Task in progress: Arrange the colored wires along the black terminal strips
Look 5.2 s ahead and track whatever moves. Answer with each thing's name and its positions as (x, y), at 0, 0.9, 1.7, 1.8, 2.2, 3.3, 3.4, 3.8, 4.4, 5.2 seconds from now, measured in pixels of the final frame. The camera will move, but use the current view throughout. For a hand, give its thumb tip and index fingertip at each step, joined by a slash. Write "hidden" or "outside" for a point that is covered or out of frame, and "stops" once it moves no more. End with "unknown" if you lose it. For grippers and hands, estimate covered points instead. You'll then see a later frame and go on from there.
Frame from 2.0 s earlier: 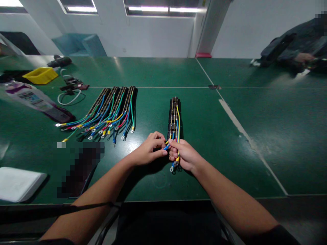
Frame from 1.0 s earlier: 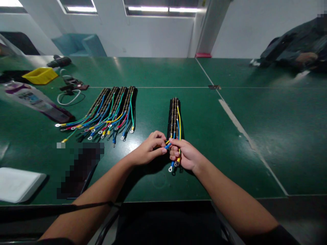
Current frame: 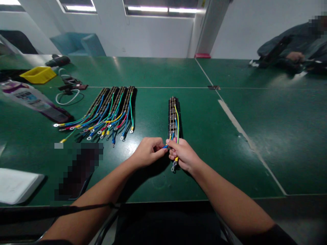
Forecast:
left hand: (167, 150)/(161, 153) (167, 149)/(163, 153) (165, 148)/(160, 151) (166, 148)/(161, 151) (166, 148)/(160, 151) (167, 148)/(162, 151) (167, 148)/(162, 151) (167, 149)/(162, 152) (166, 148)/(162, 150) (169, 148)/(165, 148)

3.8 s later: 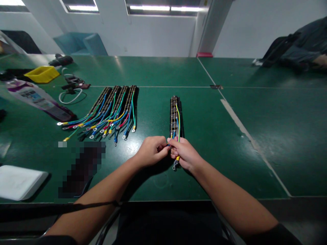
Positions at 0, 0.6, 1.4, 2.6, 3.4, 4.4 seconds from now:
left hand: (169, 148)/(164, 151) (168, 148)/(164, 149) (171, 147)/(167, 147) (169, 144)/(167, 146) (168, 140)/(167, 144) (170, 154)/(166, 152)

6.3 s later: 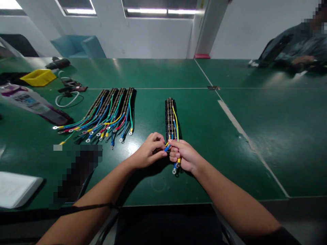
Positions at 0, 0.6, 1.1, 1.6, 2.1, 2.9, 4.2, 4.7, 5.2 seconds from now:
left hand: (167, 154)/(165, 154) (168, 156)/(169, 149) (168, 150)/(165, 150) (167, 150)/(166, 149) (167, 148)/(167, 147) (167, 148)/(165, 149) (166, 156)/(163, 155) stops

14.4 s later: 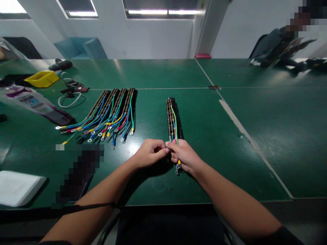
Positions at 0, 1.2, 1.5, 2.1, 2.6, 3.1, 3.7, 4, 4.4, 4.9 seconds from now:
left hand: (169, 150)/(162, 156) (168, 151)/(161, 155) (168, 151)/(162, 156) (168, 150)/(163, 156) (169, 153)/(164, 154) (168, 153)/(166, 151) (167, 151)/(166, 151) (167, 149)/(165, 150) (168, 149)/(167, 150) (167, 148)/(167, 148)

